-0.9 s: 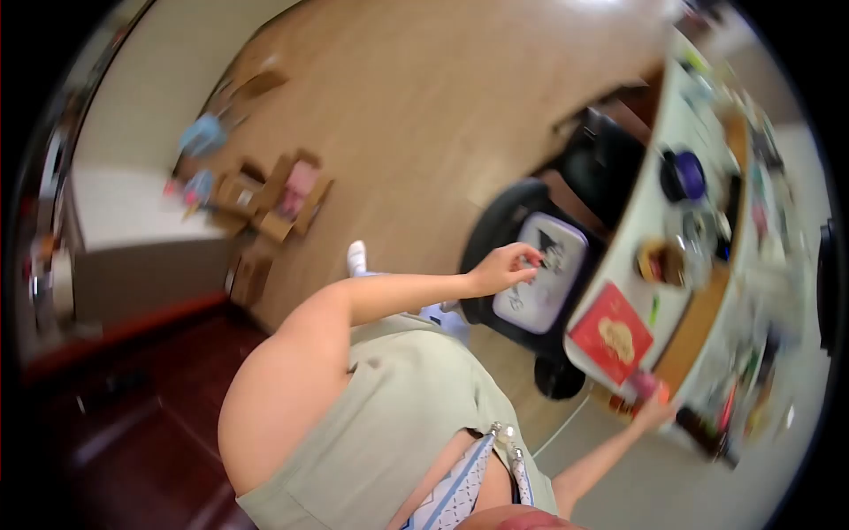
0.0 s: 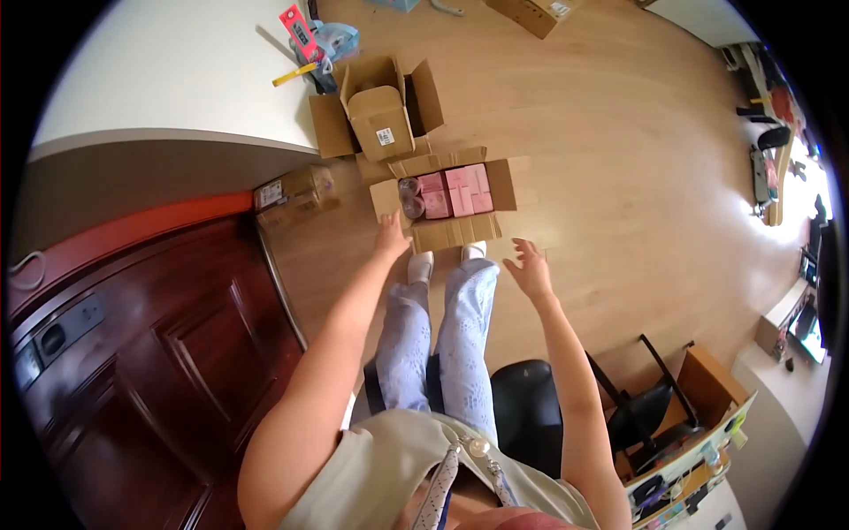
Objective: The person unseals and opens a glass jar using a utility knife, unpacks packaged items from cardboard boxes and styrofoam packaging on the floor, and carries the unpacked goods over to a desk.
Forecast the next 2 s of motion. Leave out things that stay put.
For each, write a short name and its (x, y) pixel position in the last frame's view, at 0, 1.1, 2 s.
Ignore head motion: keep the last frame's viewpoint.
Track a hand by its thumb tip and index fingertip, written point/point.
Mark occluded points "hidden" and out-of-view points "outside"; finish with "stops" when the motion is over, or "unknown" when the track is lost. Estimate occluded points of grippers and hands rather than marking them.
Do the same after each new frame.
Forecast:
pink bottle with orange cap: (414, 208) (393, 231) (592, 450)
pink bottle with orange cap: (409, 189) (402, 186) (596, 521)
left hand: (410, 238)/(397, 210) (400, 247)/(381, 233) (538, 496)/(589, 445)
right hand: (505, 262)/(514, 241) (416, 202)/(410, 184) (551, 508)/(594, 475)

